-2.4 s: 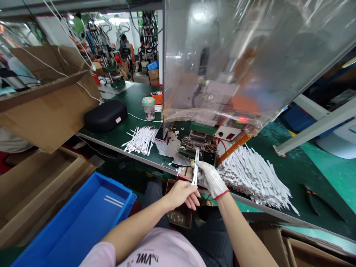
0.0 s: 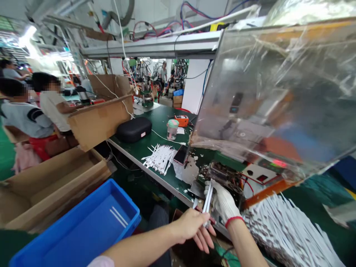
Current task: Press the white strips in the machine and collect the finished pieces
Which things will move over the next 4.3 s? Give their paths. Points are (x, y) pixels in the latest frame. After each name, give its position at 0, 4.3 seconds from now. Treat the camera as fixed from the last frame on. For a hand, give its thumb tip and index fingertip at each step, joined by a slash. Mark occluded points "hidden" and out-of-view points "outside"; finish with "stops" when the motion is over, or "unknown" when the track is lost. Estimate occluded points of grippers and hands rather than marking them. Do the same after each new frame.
bundle of white strips: (160, 158) (151, 156)
left hand: (212, 209)/(212, 235) (155, 159)/(155, 157)

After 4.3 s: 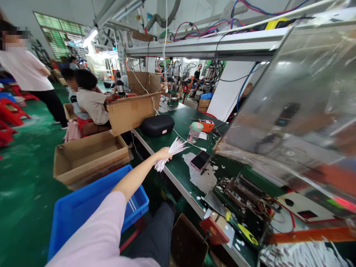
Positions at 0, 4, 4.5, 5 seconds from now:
bundle of white strips: (170, 154) (141, 204) stops
single white strip: hidden hidden (176, 239) (195, 244)

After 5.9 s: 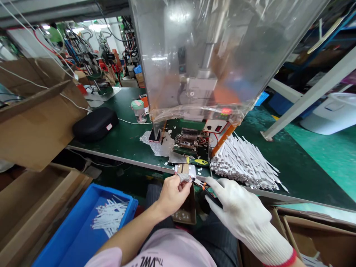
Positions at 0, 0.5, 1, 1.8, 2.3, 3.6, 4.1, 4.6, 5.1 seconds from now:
single white strip: (181, 188) (171, 206) (172, 207) (146, 159) (137, 142) stops
black and orange cutting pliers: (208, 188) (210, 186) (206, 188) (314, 179) hidden (310, 184) stops
pair of white strips: hidden hidden hidden hidden hidden (216, 170) (196, 165) (190, 164) (190, 164)
right hand: (210, 192)/(207, 178) (211, 191)/(210, 177) (207, 192)/(206, 178) (301, 173)/(312, 177) (268, 163)/(268, 167) (206, 182)/(204, 183) (194, 166)/(196, 172) (189, 160)/(190, 165) (188, 163)/(186, 168)

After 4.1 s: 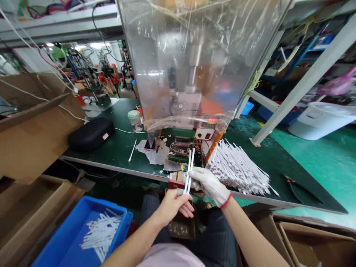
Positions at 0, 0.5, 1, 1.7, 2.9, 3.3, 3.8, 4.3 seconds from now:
pair of white strips: (189, 172) (184, 171) (183, 171) (185, 169) (177, 168) (168, 172) (171, 166) (179, 171)
left hand: (193, 195)/(192, 201) (189, 188)/(188, 194) (188, 189)/(189, 194) (188, 187)/(187, 200) (179, 183)/(180, 195) (167, 192)/(168, 203) (174, 190)/(178, 198) (181, 191)/(183, 200)
right hand: (187, 172)/(189, 178) (183, 168)/(184, 173) (182, 170)/(180, 175) (182, 170)/(183, 173) (179, 164)/(178, 171) (196, 182)/(194, 187) (184, 177)/(178, 179) (178, 171)/(175, 175)

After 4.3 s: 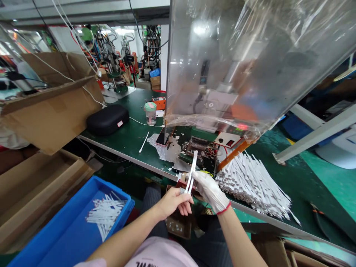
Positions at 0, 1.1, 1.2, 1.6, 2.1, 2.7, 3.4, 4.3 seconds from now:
pair of white strips: (191, 173) (190, 169) (190, 169) (190, 169) (190, 171) (190, 175) (190, 175) (165, 204)
left hand: (192, 194)/(192, 204) (191, 187)/(190, 200) (191, 187)/(191, 199) (191, 187)/(190, 200) (193, 181)/(194, 197) (195, 186)/(191, 197) (194, 183)/(194, 197) (163, 225)/(158, 245)

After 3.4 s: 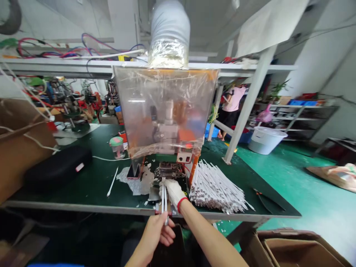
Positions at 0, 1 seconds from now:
pair of white strips: (164, 200) (142, 247)
left hand: (168, 207)/(172, 225) outside

